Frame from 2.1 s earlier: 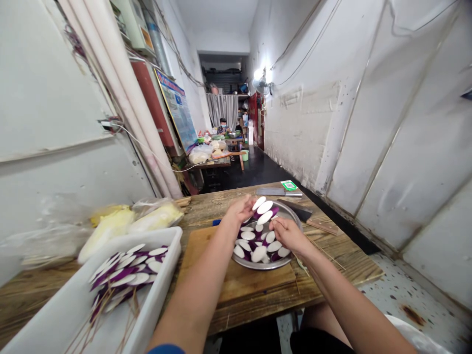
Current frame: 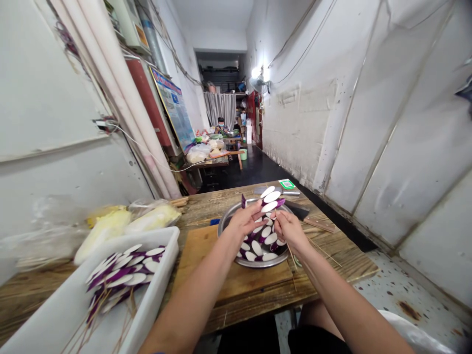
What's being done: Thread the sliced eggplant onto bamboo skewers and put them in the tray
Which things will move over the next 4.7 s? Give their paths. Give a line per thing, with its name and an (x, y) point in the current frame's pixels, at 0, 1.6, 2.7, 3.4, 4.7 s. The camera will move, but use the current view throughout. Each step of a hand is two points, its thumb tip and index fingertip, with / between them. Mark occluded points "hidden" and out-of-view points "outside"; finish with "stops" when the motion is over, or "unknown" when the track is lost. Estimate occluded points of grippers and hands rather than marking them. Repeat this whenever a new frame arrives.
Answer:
bamboo skewer with eggplant slices: (271, 202) (270, 205) (264, 209) (259, 213) (259, 215)
left hand: (263, 201)/(262, 203) (272, 198)/(263, 200) (254, 198)/(250, 196) (243, 194)/(247, 193) (245, 194)/(244, 195)
right hand: (276, 211)/(272, 217) (272, 214)/(269, 223) (269, 218)/(266, 225) (265, 222)/(264, 229) (264, 222)/(263, 229)

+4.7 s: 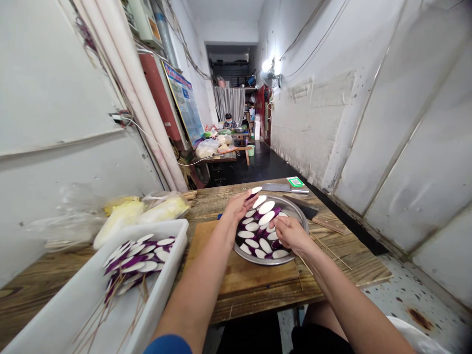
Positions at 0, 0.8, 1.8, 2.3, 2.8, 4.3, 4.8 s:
bamboo skewer with eggplant slices: (267, 212) (268, 211) (267, 208) (268, 208) (271, 206) (276, 203) (275, 204)
purple eggplant slice: (255, 192) (260, 194) (259, 190) (262, 189) (264, 189) (269, 186) (268, 185)
left hand: (253, 191)/(252, 191) (258, 194)/(257, 194) (262, 195)/(262, 190) (260, 191)/(263, 190) (259, 189)/(263, 191) (274, 207)/(274, 200) (271, 201)/(275, 200)
right hand: (272, 219)/(271, 227) (273, 219)/(271, 226) (272, 218)/(272, 225) (273, 217)/(272, 224) (275, 214)/(275, 221) (282, 211)/(282, 217) (280, 211)/(280, 218)

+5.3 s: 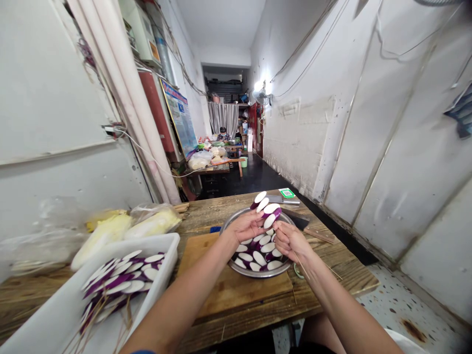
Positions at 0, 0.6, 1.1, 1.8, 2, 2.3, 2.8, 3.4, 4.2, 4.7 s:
bamboo skewer with eggplant slices: (270, 214) (269, 213) (266, 214) (268, 214) (268, 215) (262, 216) (261, 219) (257, 224) (260, 219) (262, 217)
purple eggplant slice: (260, 198) (258, 199) (258, 199) (260, 201) (262, 200) (253, 198) (251, 203) (244, 210) (252, 205) (254, 202)
left hand: (265, 213)/(267, 209) (266, 214)/(266, 211) (263, 212)/(262, 208) (260, 211)/(260, 212) (261, 212)/(261, 212) (263, 213)/(264, 214) (259, 205)/(263, 212) (257, 204)/(257, 219) (253, 213)/(256, 213) (255, 214)/(258, 215)
right hand: (276, 222)/(276, 228) (274, 222)/(274, 228) (269, 226)/(268, 228) (270, 225)/(268, 229) (270, 224)/(268, 228) (269, 225)/(265, 230) (269, 229)/(262, 232) (265, 236)/(261, 239) (268, 230)/(262, 235) (268, 228)/(263, 234)

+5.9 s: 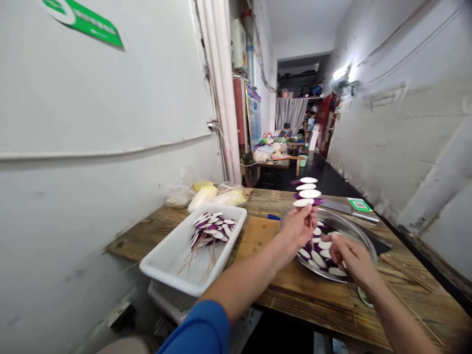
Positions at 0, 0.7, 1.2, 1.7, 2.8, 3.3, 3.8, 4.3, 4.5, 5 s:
bamboo skewer with eggplant slices: (308, 196) (191, 214) (216, 222) (223, 226) stops
purple eggplant slice: (308, 181) (199, 204) (215, 212) (231, 221) stops
bamboo skewer: hidden hidden hidden hidden (401, 292) (352, 243) (330, 244) (349, 251) (344, 255) (343, 261)
purple eggplant slice: hidden hidden hidden hidden (336, 224) (323, 207) (315, 199) (320, 202) (318, 202) (315, 203)
left hand: (311, 206)/(310, 206) (185, 223)/(182, 224) (220, 223)/(212, 230) (231, 224)/(226, 228) (339, 224)/(335, 221) (321, 207)/(324, 205) (314, 199)/(313, 197) (317, 199)/(318, 199) (316, 200)/(318, 200) (313, 200)/(317, 200)
right hand: (332, 237)/(324, 245) (330, 238)/(326, 249) (330, 237)/(326, 247) (418, 269)/(406, 265) (403, 290)/(404, 295) (351, 241)/(346, 227) (316, 231)/(313, 232) (342, 219)/(331, 221) (345, 217)/(329, 222) (334, 230)/(324, 226)

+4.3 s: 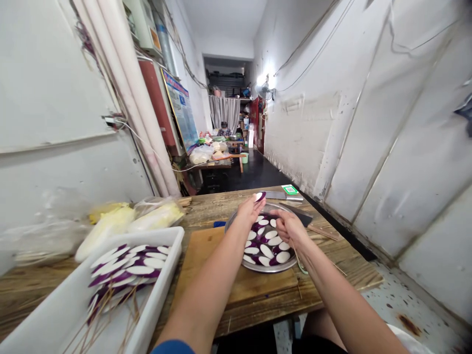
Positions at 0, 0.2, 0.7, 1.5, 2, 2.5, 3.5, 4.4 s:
bamboo skewer: (286, 236) (284, 241) (284, 245) stops
right hand: (277, 209)/(270, 213) (279, 207)/(269, 214) (274, 220)/(266, 218) (270, 220)/(261, 216) (272, 220)/(262, 217) stops

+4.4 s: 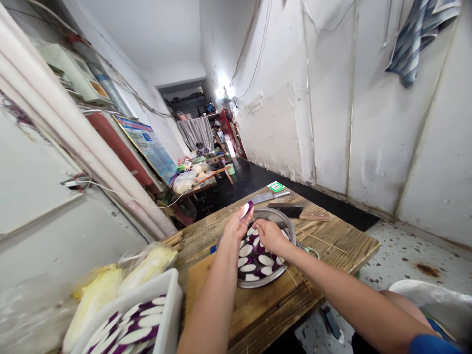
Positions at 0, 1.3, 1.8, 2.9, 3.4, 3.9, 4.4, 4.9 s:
bamboo skewer: (275, 250) (274, 252) (274, 250) (275, 238) (276, 238) (278, 239) (274, 247) (273, 246)
purple eggplant slice: (247, 209) (248, 210) (250, 210) (258, 215) (259, 216) (259, 217) (259, 232) (258, 233)
left hand: (245, 208)/(246, 204) (245, 210)/(244, 207) (247, 210)/(245, 205) (258, 211)/(258, 212) (253, 219)/(253, 218) (255, 219)/(256, 215) (243, 211)/(247, 210) (240, 212)/(242, 209)

